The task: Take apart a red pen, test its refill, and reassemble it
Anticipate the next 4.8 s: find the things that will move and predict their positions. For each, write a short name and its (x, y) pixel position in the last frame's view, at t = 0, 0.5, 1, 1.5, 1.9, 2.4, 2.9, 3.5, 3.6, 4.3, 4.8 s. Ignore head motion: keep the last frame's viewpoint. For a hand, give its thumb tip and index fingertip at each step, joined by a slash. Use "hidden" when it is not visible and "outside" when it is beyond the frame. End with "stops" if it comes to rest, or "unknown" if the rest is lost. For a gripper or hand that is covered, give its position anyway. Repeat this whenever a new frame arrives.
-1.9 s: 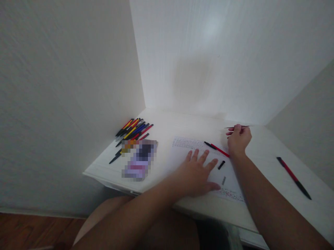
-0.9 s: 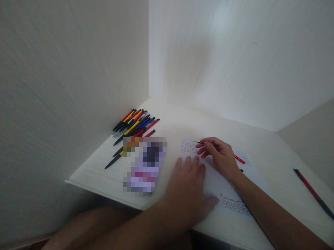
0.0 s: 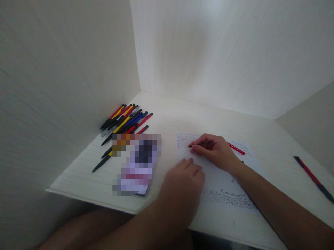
left hand: (199, 177)/(201, 176) (203, 178)/(202, 178) (202, 178)/(203, 178) (207, 183)/(204, 177) (206, 182)/(205, 179) (207, 184)/(205, 181) (208, 185)/(205, 181) (209, 184)/(205, 180) (208, 183)/(205, 180) stops
right hand: (193, 147)/(193, 146) (191, 146)/(190, 148) (185, 149)/(186, 149) (185, 148)/(185, 147) (185, 148)/(185, 148) stops

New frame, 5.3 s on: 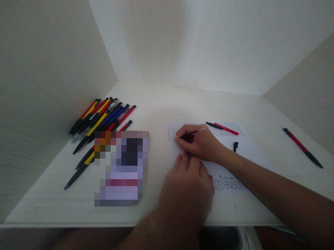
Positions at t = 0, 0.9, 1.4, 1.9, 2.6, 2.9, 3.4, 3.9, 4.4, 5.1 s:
thin pen refill: (190, 134) (190, 133) (205, 120) (330, 87) (268, 102) (271, 103) (256, 91) (229, 98) (227, 100) (220, 110)
small metal spring: hidden hidden hidden (274, 177) (240, 155) (227, 146) (207, 133) (210, 121) (214, 121) (214, 120)
left hand: (205, 175)/(201, 169) (205, 175)/(201, 168) (204, 175)/(201, 163) (207, 172)/(206, 170) (264, 173)/(262, 174) (275, 177)/(270, 172) (215, 132)/(215, 129) (209, 126)/(208, 118) (211, 124)/(208, 117) (211, 123)/(207, 116)
right hand: (180, 141)/(177, 142) (180, 140)/(178, 141) (186, 126)/(187, 127) (317, 78)/(307, 77) (266, 100)/(258, 100) (266, 100)/(259, 100) (244, 93)/(240, 96) (218, 106)/(217, 115) (218, 107)/(217, 115) (220, 108)/(221, 119)

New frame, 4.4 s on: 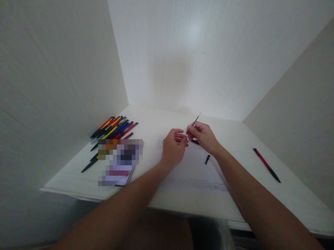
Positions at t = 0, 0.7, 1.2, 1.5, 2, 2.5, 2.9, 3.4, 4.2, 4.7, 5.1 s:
thin pen refill: (194, 123) (189, 129) (189, 127) (189, 127) (208, 122) (212, 124) (210, 124) (207, 118) (205, 119) stops
black pen grip tip: (195, 142) (195, 142) (195, 142) (195, 142) (195, 142) (197, 143) (197, 146) (190, 128) (189, 125) (189, 126) (196, 129)
left hand: (186, 138)/(184, 133) (186, 137)/(183, 132) (183, 136)/(181, 130) (184, 134)/(182, 129) (186, 143)/(189, 139) (194, 144)/(198, 144) (196, 144)/(200, 145) (190, 127)/(188, 127) (186, 127)/(186, 126) (186, 127)/(185, 127) (198, 131)/(196, 132)
right hand: (188, 126)/(189, 132) (188, 127)/(190, 135) (184, 133)/(185, 136) (184, 133)/(183, 135) (202, 122)/(204, 123) (207, 124)/(209, 125) (206, 125)/(207, 126) (202, 119)/(202, 120) (199, 120)/(201, 121) (199, 121)/(200, 122) (198, 123)/(197, 124)

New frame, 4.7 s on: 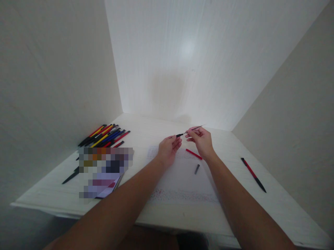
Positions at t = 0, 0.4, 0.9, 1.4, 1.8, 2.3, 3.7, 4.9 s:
thin pen refill: (194, 129) (192, 129) (189, 135) (174, 134) (190, 146) (196, 155) (187, 144) (169, 129)
black pen grip tip: (180, 135) (186, 138) (187, 139) (174, 139) (185, 152) hidden hidden (170, 139)
left hand: (176, 136)/(176, 136) (187, 140)/(186, 141) (189, 145)/(190, 143) (176, 140)/(177, 140) (187, 163)/(186, 159) (189, 177)/(189, 174) (175, 159)/(181, 153) (178, 141)/(173, 139)
right hand: (188, 130)/(189, 131) (186, 133)/(187, 134) (188, 130)/(186, 134) (197, 171)/(194, 165) (195, 170)/(194, 170) (196, 165)/(191, 165) (190, 146)/(190, 145) (185, 144)/(187, 140)

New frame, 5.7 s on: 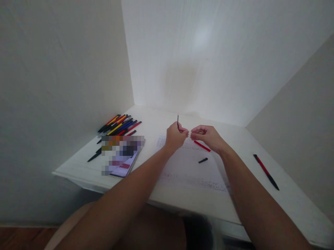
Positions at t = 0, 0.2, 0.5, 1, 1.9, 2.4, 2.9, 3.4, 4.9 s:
thin pen refill: (178, 121) (178, 121) (179, 121) (180, 121) (187, 128) (180, 128) (184, 127) (183, 126) (168, 123)
red pen barrel: (202, 146) (202, 146) (202, 146) (202, 146) (205, 142) (194, 137) (194, 138) (195, 137) (191, 128)
black pen grip tip: (179, 129) (179, 129) (179, 128) (179, 128) (185, 135) (181, 137) (184, 138) (184, 137) (171, 128)
small white pen plunger: (190, 133) (190, 133) (191, 134) hidden hidden hidden hidden hidden (198, 128)
left hand: (185, 132)/(181, 130) (186, 133)/(181, 131) (188, 133)/(181, 131) (184, 135)/(181, 132) (196, 143)/(188, 137) (191, 135)/(184, 134) (192, 136)/(187, 135) (193, 133)/(187, 134) (186, 127)/(174, 128)
right hand: (192, 136)/(192, 133) (189, 136)/(189, 135) (192, 136)/(192, 136) (197, 140)/(198, 139) (196, 134)/(198, 133) (195, 124)/(198, 126) (194, 124)/(196, 124) (197, 124)/(199, 124) (200, 129)/(199, 127)

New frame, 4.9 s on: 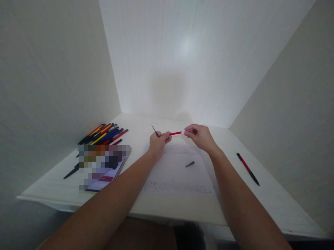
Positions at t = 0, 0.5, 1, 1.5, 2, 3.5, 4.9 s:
thin pen refill: (154, 130) (157, 130) (156, 132) (161, 128) (174, 131) hidden hidden
red pen barrel: (175, 133) (178, 135) (177, 130) (181, 131) (183, 133) (183, 135) (177, 143)
black pen grip tip: (157, 135) (159, 135) (158, 135) (163, 136) (168, 137) (170, 136) (169, 130)
left hand: (172, 132)/(160, 134) (174, 134)/(163, 135) (174, 133)/(164, 135) (164, 126)/(167, 135) (173, 134)/(174, 136) (174, 133)/(167, 133) (167, 125)/(169, 124)
right hand: (186, 133)/(185, 131) (185, 134)/(184, 133) (181, 129)/(180, 123) (182, 127)/(185, 122) (181, 133)/(181, 130) (180, 136)/(177, 137) (171, 136)/(171, 137)

